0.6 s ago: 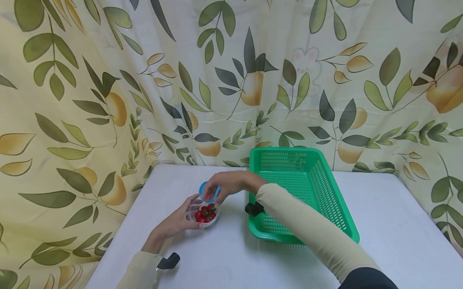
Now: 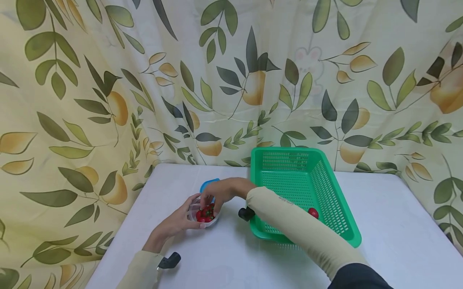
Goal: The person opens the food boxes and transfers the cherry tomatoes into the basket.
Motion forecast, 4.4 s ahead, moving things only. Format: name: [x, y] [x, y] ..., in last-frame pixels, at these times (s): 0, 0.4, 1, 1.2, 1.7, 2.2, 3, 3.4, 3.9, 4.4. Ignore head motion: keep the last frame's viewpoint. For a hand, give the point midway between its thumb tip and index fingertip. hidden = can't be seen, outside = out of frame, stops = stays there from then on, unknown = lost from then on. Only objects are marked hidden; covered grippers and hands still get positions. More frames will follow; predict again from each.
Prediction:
red cherry tomato: hidden hidden hidden hidden [206, 209] [206, 209] [222, 197] [232, 192] [242, 187] [256, 184]
right hand: [216, 212] [217, 212] [214, 216] [214, 216] [213, 211] [215, 208] [228, 201] [238, 195] [248, 190] [261, 188]

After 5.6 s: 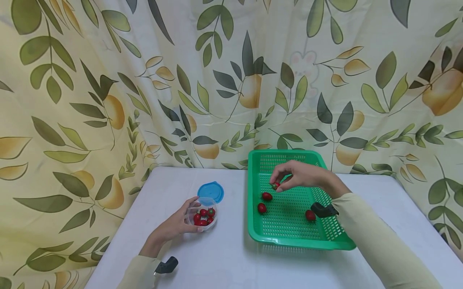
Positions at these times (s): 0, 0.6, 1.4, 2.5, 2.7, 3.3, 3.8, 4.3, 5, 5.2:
red cherry tomato: [276, 185] [270, 212] stops
red cherry tomato: [203, 223] [203, 223] [203, 223] [203, 223] [203, 223] [203, 223] [203, 223] [201, 220] [207, 212] [211, 209]
right hand: [282, 187] [276, 189] [250, 198] [218, 209] [214, 211] [209, 219] [210, 222] [210, 222] [215, 213] [219, 212]

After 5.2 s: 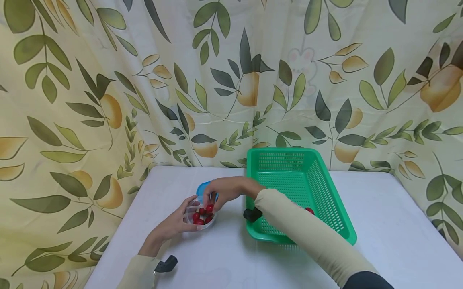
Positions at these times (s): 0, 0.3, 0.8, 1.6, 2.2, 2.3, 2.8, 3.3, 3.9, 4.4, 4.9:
red cherry tomato: [210, 208] [217, 204] [233, 198] [248, 193] [262, 189] [264, 189] [273, 188] [279, 188] [277, 213] stops
right hand: [218, 210] [225, 207] [239, 200] [255, 195] [269, 192] [271, 192] [281, 190] [287, 190] [289, 190] [278, 189] [258, 192]

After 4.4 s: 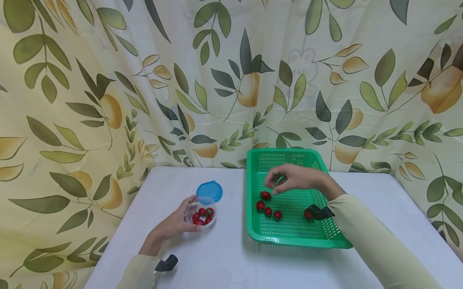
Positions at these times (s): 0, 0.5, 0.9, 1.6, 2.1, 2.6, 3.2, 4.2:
right hand: [278, 190] [258, 193] [238, 195] [222, 202] [217, 206] [213, 212] [211, 219] [207, 221]

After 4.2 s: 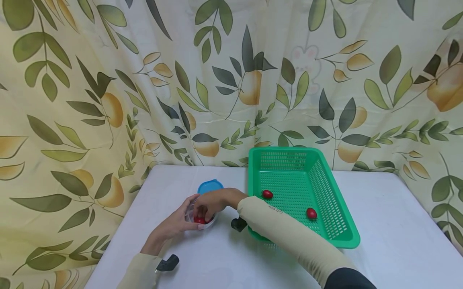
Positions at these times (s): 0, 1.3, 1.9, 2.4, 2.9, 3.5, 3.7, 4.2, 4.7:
red cherry tomato: [200, 219] [200, 213] [202, 209] [209, 206] [219, 202] [232, 198] [236, 195] [249, 189] [264, 185]
right hand: [209, 220] [208, 215] [210, 212] [216, 209] [224, 205] [238, 200] [243, 197] [256, 192] [270, 187]

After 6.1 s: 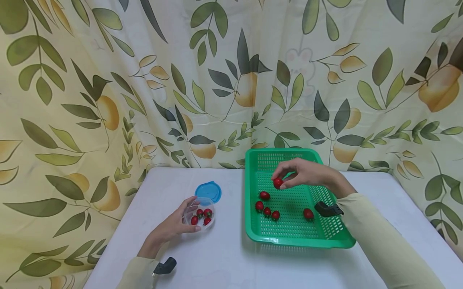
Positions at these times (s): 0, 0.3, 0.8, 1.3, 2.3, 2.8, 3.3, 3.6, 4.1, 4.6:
red cherry tomato: [278, 183] [267, 200] stops
right hand: [285, 184] [286, 183] [272, 184] [253, 188] [224, 199] [215, 207] [210, 215] [206, 219] [206, 224] [207, 225]

